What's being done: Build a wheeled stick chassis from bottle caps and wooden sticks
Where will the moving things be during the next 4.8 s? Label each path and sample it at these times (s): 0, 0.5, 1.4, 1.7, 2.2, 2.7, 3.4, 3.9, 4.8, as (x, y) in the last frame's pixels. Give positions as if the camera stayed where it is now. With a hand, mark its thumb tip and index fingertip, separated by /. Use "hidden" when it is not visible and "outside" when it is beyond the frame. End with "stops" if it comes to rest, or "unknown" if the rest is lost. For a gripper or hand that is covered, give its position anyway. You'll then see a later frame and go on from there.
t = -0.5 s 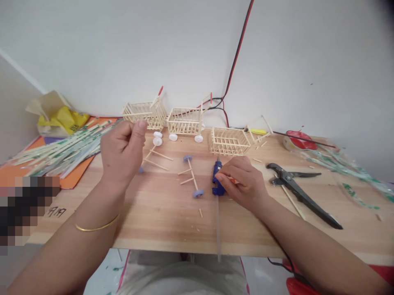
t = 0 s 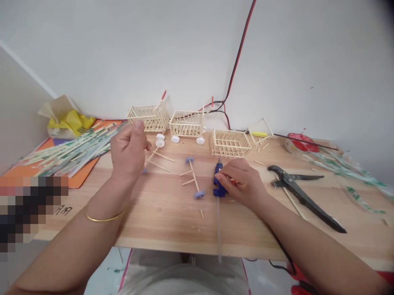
right hand: (219, 176)/(220, 181) (220, 177)/(227, 186) (221, 176)/(231, 188) (219, 176)/(228, 186) (218, 176)/(227, 185) (218, 176)/(228, 185) (216, 181)/(208, 178) (208, 194)/(196, 190) (208, 194)/(197, 191)

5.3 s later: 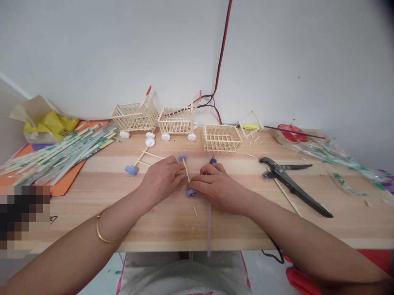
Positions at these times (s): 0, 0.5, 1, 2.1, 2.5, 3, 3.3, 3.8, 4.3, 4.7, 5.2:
blue hot glue gun: (213, 166) (213, 166) (213, 166) (213, 166) (213, 166) (213, 166) (215, 177) (222, 180) (231, 177) (228, 181) (224, 187)
left hand: (183, 174)/(185, 174) (184, 174)/(186, 174) (183, 173)/(186, 174) (183, 174)/(184, 176) (183, 165)/(180, 174) (182, 162)/(175, 174) (180, 160)/(167, 175) (181, 160)/(175, 169) (161, 147)/(165, 147) (166, 151)/(171, 147) (144, 143)/(149, 142)
right hand: (199, 190)/(190, 189) (197, 191)/(189, 190) (197, 191)/(189, 190) (196, 192)/(188, 190) (200, 186)/(191, 182) (211, 175)/(207, 177) (209, 186)/(225, 183) (229, 193)/(228, 178) (229, 181)/(239, 172) (207, 181)/(214, 183) (209, 172)/(210, 174)

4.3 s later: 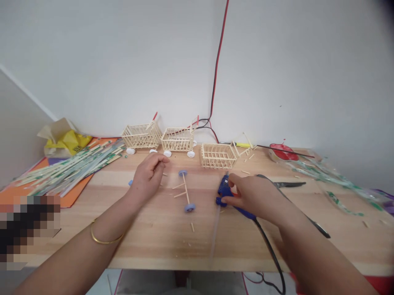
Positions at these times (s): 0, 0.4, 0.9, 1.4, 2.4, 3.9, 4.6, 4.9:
stick axle with two blue cap wheels: (187, 189) (187, 189) (187, 189) (187, 189) (186, 189) (185, 171) stops
blue hot glue gun: (226, 193) (223, 189) (219, 183) stops
left hand: (163, 163)/(167, 163) (168, 167)/(172, 164) (149, 160)/(153, 159) (157, 178)/(163, 179) (174, 175)/(175, 176) (180, 173)/(181, 173) (184, 179)/(184, 177) (186, 181)/(187, 176)
right hand: (225, 197)/(235, 189) (204, 196)/(211, 198) (206, 188)/(207, 190) (207, 184)/(208, 187) (191, 180)/(185, 180) (187, 168)/(197, 167) (184, 172)/(194, 170) (185, 171)/(196, 170)

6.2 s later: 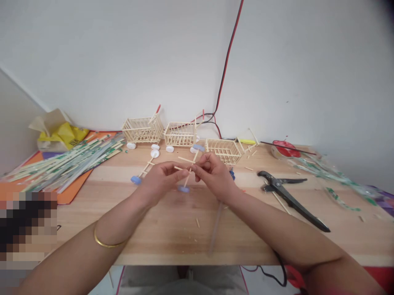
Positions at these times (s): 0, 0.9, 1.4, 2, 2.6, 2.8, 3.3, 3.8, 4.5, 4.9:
stick axle with two blue cap wheels: (191, 167) (190, 184) (190, 186) (190, 187) (195, 179) (194, 181) (193, 183) (192, 187) stops
stick axle with blue and white cap wheels: (146, 166) (146, 166) (149, 171) (152, 172) (159, 176) (159, 178) (162, 181) (165, 184) (163, 185) (161, 186)
left hand: (189, 172)/(190, 170) (153, 165)/(154, 167) (147, 166)/(156, 160) (151, 167)/(153, 170) (167, 172)/(166, 174) (167, 174)/(166, 177) (169, 177)/(169, 178) (181, 181)/(187, 180) (181, 182)/(188, 182) (181, 182)/(187, 183)
right hand: (192, 168)/(202, 166) (195, 181)/(196, 180) (189, 179)/(188, 179) (190, 183)/(187, 184) (193, 174)/(192, 174) (192, 176)/(192, 175) (193, 180)/(191, 179) (193, 182)/(190, 183) stops

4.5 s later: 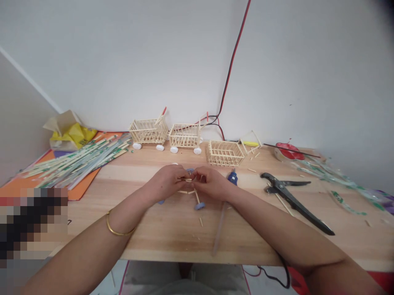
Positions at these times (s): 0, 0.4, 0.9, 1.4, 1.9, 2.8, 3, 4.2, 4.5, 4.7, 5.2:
right hand: (195, 184)/(191, 183) (196, 183)/(193, 182) (196, 183)/(193, 183) (195, 184)/(194, 184) (195, 184)/(194, 184) (194, 184)/(194, 185) (194, 184)/(194, 185) (195, 184)/(192, 184) (194, 184)/(193, 185) (192, 183)/(192, 185) (190, 197)/(192, 181)

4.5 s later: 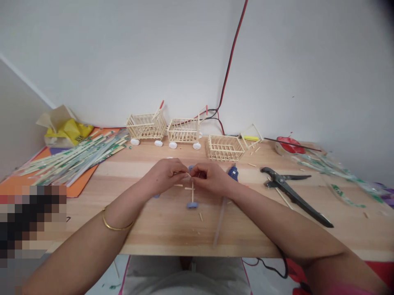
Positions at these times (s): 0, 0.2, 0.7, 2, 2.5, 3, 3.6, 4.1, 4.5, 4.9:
left hand: (188, 174)/(189, 178) (186, 173)/(188, 177) (186, 174)/(190, 177) (188, 174)/(188, 177) (172, 185)/(175, 169) (180, 185)/(178, 185) (181, 185)/(179, 189) stops
right hand: (194, 179)/(192, 181) (192, 179)/(192, 180) (189, 193)/(192, 176) stops

